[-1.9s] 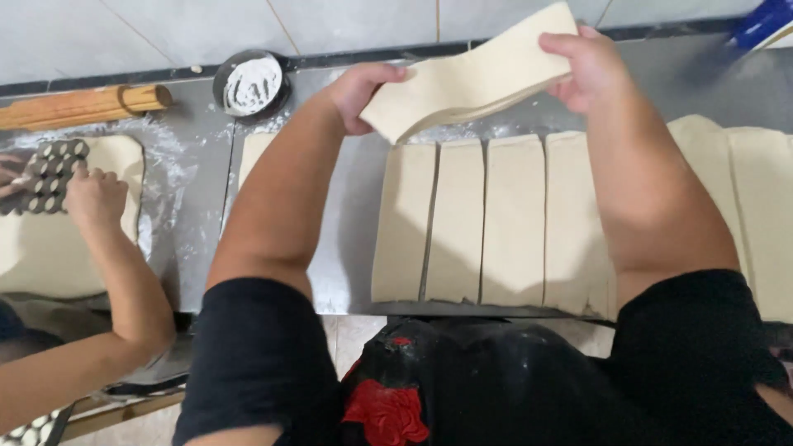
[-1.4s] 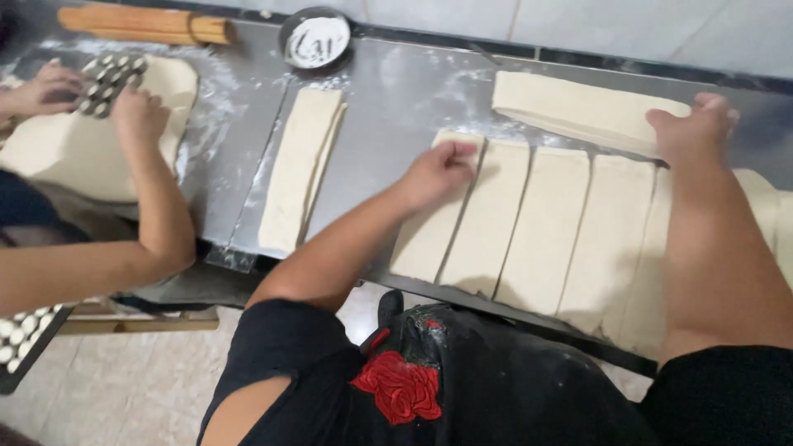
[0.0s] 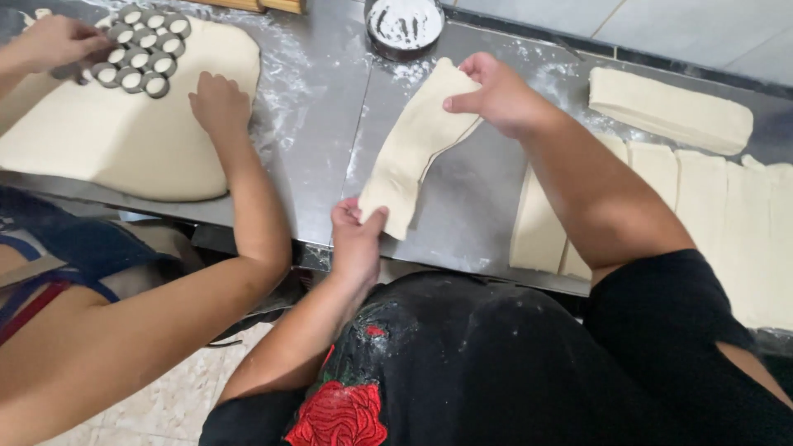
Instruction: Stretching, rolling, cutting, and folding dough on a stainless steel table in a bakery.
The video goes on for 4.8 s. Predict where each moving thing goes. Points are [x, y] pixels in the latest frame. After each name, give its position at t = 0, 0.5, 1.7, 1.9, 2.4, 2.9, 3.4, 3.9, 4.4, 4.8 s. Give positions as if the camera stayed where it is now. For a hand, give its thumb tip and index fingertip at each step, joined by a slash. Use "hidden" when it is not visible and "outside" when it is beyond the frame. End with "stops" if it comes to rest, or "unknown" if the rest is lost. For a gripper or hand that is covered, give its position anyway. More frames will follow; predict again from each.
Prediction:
dough strip: [428, 164] [421, 243] [422, 226] [422, 226] [426, 229] [423, 241] [407, 236] [413, 242] stops
dough strip: [414, 142] [422, 218] [438, 146] [438, 153] [438, 153] [438, 153] [438, 153] [438, 153] [447, 155] [436, 164]
left hand: [383, 206]/[357, 201] [350, 204]/[333, 179] [339, 146]/[362, 136] [361, 186]/[363, 170] [396, 227]/[402, 208] [395, 248]/[407, 239] [362, 242]/[361, 198] [392, 268]/[383, 220] [406, 151]/[396, 116] [400, 172]/[395, 146]
right hand: [445, 103]/[457, 76] [492, 234]/[495, 199] [525, 184]/[507, 181] [499, 214]/[499, 204] [474, 248]/[476, 220] [478, 274]/[475, 248] [454, 293]/[434, 242] [449, 291]/[440, 228] [488, 159]/[496, 131] [474, 175]/[485, 155]

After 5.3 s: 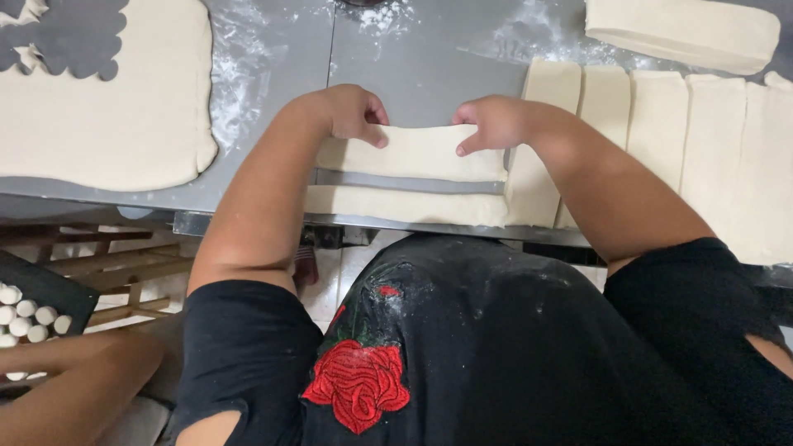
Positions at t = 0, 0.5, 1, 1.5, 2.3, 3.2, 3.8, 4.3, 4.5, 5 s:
dough strip: [415, 152] [424, 161] [404, 162] [396, 161] [412, 163] stops
dough strip: [537, 167] [537, 167] [537, 167] [537, 167] [537, 167] [537, 167] [666, 174] outside outside [432, 104]
left hand: [381, 154]/[383, 133] [393, 161]/[397, 156] [362, 175]/[369, 123] [349, 188]/[343, 161] [393, 211]/[378, 154] [514, 182]/[516, 161] [528, 169]/[508, 140] [586, 226]/[593, 213] [589, 187]/[590, 177] [388, 107]/[382, 98]
right hand: [456, 157]/[457, 134] [473, 185]/[464, 163] [443, 235]/[424, 164] [394, 229]/[370, 156] [469, 151]/[469, 104] [556, 92]/[564, 62] [577, 114]/[567, 74] [730, 198]/[711, 179] [750, 122]/[737, 83] [473, 111]/[488, 90]

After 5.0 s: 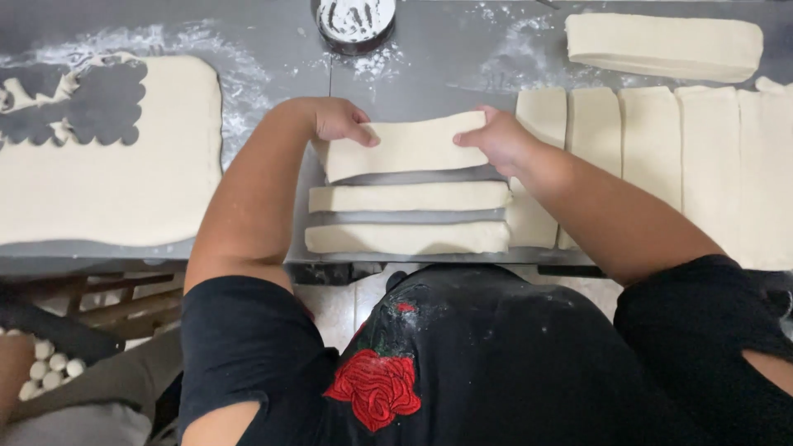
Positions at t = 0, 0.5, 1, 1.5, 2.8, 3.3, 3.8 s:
dough strip: [409, 145] [405, 144] [394, 151] stops
dough strip: [539, 130] [539, 130] [539, 130] [539, 130] [604, 139] [407, 109] [407, 118]
left hand: [375, 147]/[369, 137] [379, 158]/[380, 130] [369, 177]/[380, 159] [367, 208]/[368, 153] [520, 181]/[527, 168] [367, 112]/[364, 91] [371, 121]/[388, 95]
right hand: [458, 142]/[470, 120] [435, 155]/[434, 124] [426, 201]/[427, 151] [436, 197]/[435, 141] [666, 107]/[681, 72] [449, 100]/[458, 84] [443, 125]/[432, 97]

